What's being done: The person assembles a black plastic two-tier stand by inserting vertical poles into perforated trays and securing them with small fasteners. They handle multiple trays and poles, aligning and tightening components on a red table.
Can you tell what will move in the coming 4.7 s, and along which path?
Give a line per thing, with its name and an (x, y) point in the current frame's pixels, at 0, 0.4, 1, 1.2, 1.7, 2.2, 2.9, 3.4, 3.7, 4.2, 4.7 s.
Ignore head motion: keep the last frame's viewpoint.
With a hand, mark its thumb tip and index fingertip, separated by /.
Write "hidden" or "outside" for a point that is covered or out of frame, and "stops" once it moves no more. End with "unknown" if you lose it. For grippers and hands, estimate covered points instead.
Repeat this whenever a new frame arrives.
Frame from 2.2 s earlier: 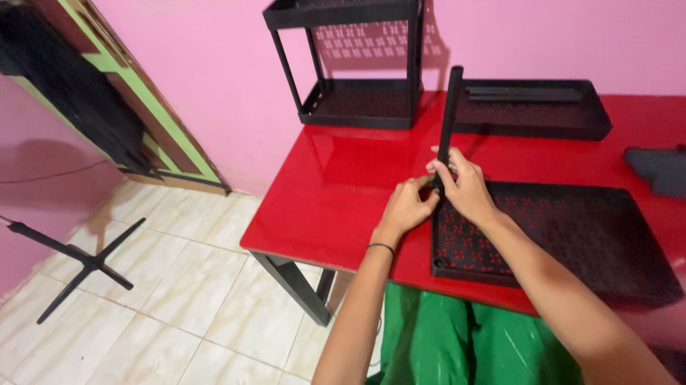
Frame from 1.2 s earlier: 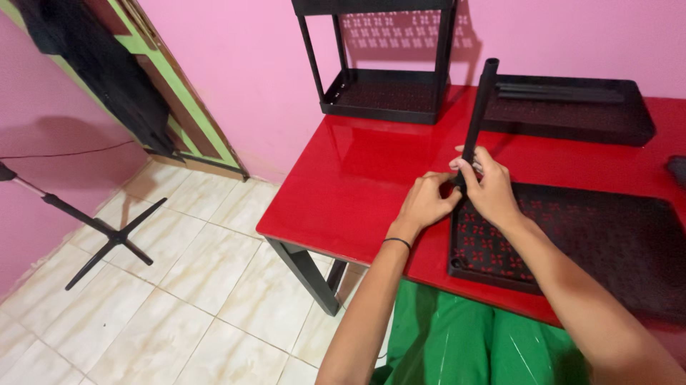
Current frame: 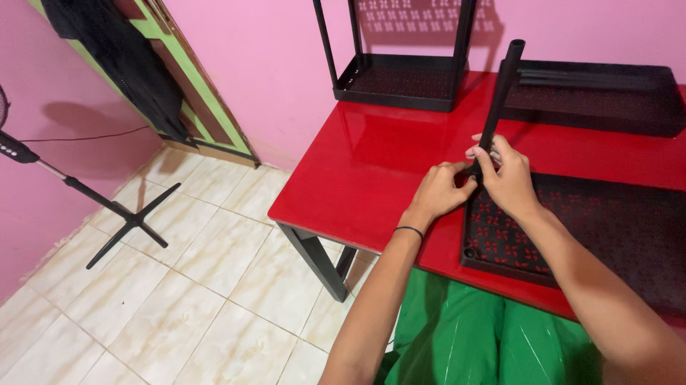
right hand: (477, 150)/(475, 138) (478, 151)/(479, 138) (477, 133)/(471, 142) (473, 139)/(472, 152) (462, 146)/(473, 159) (463, 147)/(472, 155) (462, 146)/(470, 154) (468, 129)/(475, 158) (470, 129)/(478, 155) (472, 134)/(473, 146) (471, 133)/(477, 158)

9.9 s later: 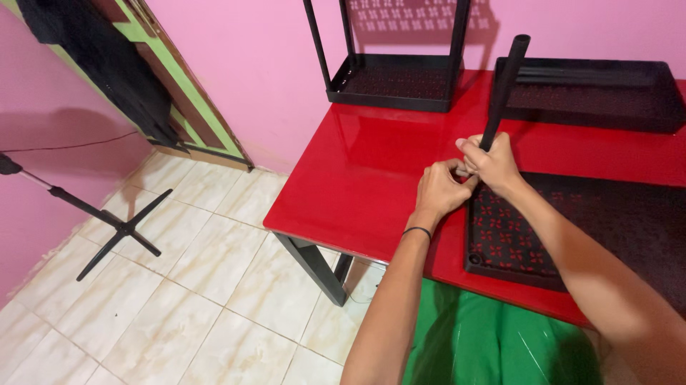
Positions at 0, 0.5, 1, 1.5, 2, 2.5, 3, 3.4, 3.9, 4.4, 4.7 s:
black plastic pole: (498, 105) (506, 104) (501, 102) (503, 100) (547, 83) (544, 51) (613, 55) outside stops
black perforated tray: (587, 237) (593, 237) (589, 240) (591, 239) (598, 238) (591, 254) (584, 249) (584, 239) stops
black perforated tray: (587, 95) (587, 95) (587, 95) (587, 95) (587, 95) (587, 95) (587, 95) (587, 95) (588, 92) (589, 97) (594, 108)
left hand: (477, 179)/(467, 175) (478, 178)/(467, 173) (482, 178)/(470, 172) (481, 177)/(468, 170) (482, 176)/(470, 172) (485, 179)/(474, 171) (488, 177)/(478, 171) (485, 175)/(477, 169) (482, 175)/(477, 170) (482, 172)/(477, 167) (483, 160)/(460, 134)
right hand: (461, 139)/(478, 162) (473, 130)/(476, 154) (466, 137)/(483, 158) (475, 133)/(477, 156) (482, 134)/(492, 155) (481, 120)/(484, 140) (595, 112)/(594, 98) (585, 120)/(584, 98) (580, 134)/(581, 113) (583, 134)/(580, 122) (595, 141)/(591, 128)

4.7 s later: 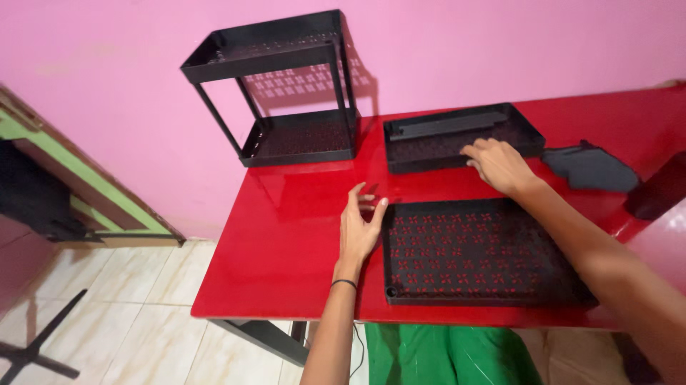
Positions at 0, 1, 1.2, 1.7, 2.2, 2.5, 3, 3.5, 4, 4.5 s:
black perforated tray: (482, 251) (495, 306) (488, 310) (495, 309) (499, 313) (496, 309) (493, 310) (489, 302) (473, 234) (459, 183)
black perforated tray: (461, 138) (500, 265) (500, 272) (496, 266) (499, 267) (496, 262) (491, 261) (486, 252) (469, 190) (455, 146)
left hand: (387, 200)/(364, 180) (444, 322)/(380, 253) (434, 314)/(383, 251) (429, 316)/(379, 254) (429, 314)/(384, 253) (426, 315)/(380, 255) (422, 311)/(382, 259) (421, 306)/(379, 257) (413, 237)/(381, 197) (407, 184)/(376, 155)
right hand: (472, 162)/(466, 152) (518, 307)/(508, 290) (516, 317)/(499, 297) (550, 310)/(553, 294) (556, 312)/(574, 292) (572, 314)/(594, 287) (565, 314)/(597, 290) (562, 307)/(590, 286) (532, 229)/(557, 213) (510, 176)/(529, 154)

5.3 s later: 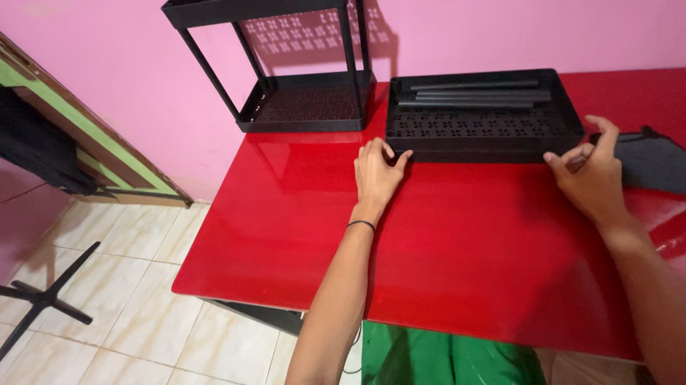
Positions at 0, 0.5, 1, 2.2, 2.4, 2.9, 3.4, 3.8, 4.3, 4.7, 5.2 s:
black perforated tray: (482, 156) (475, 141) (473, 135) (472, 142) (472, 142) (472, 142) (472, 142) (472, 142) (472, 142) (472, 142) hidden
black perforated tray: (480, 113) (475, 102) (472, 96) (473, 102) (473, 102) (473, 102) (473, 102) (473, 102) (473, 102) (473, 102) hidden
black two-tier stand: (289, 57) (289, 57) (289, 57) (296, 60) (293, 73) (301, 97) (314, 123) (319, 131) (384, 145) (421, 151) (429, 153)
left hand: (408, 154)/(386, 157) (412, 165)/(390, 138) (416, 169)/(403, 139) (341, 162)/(328, 132) (343, 181)/(329, 145) (358, 211)/(339, 169) (381, 236)/(362, 189) (381, 250)/(367, 201) (433, 292)/(423, 229) (462, 310)/(451, 240) (533, 168)/(574, 81)
right hand: (549, 156)/(592, 126) (529, 178)/(571, 118) (509, 171)/(524, 130) (511, 158)/(524, 149) (517, 155)/(523, 150) (524, 160)/(529, 144) (517, 165)/(539, 130) (521, 173)/(535, 150) (546, 159)/(539, 141) (635, 96)/(570, 149) (647, 77)/(598, 149)

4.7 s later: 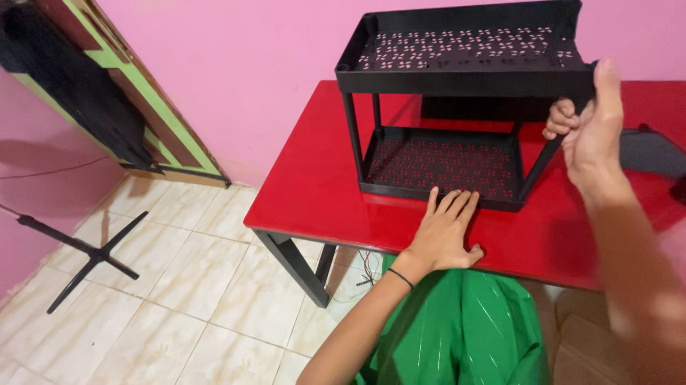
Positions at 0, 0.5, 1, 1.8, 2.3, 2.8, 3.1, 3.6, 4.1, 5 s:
black two-tier stand: (454, 109) (463, 107) (459, 105) (466, 109) stops
left hand: (478, 251)/(473, 193) (541, 119)/(570, 49) (535, 99)/(556, 57) (535, 89)/(553, 55) (551, 86)/(597, 29) (566, 93)/(618, 42) (563, 90)/(614, 52) stops
right hand: (620, 67)/(574, 115) (629, 53)/(594, 111) (626, 54)/(592, 113) (599, 91)/(569, 103) (593, 88)/(570, 94) (591, 89)/(570, 92) (589, 90)/(569, 97) (594, 91)/(576, 79) (593, 88)/(569, 96) (594, 88)/(569, 97)

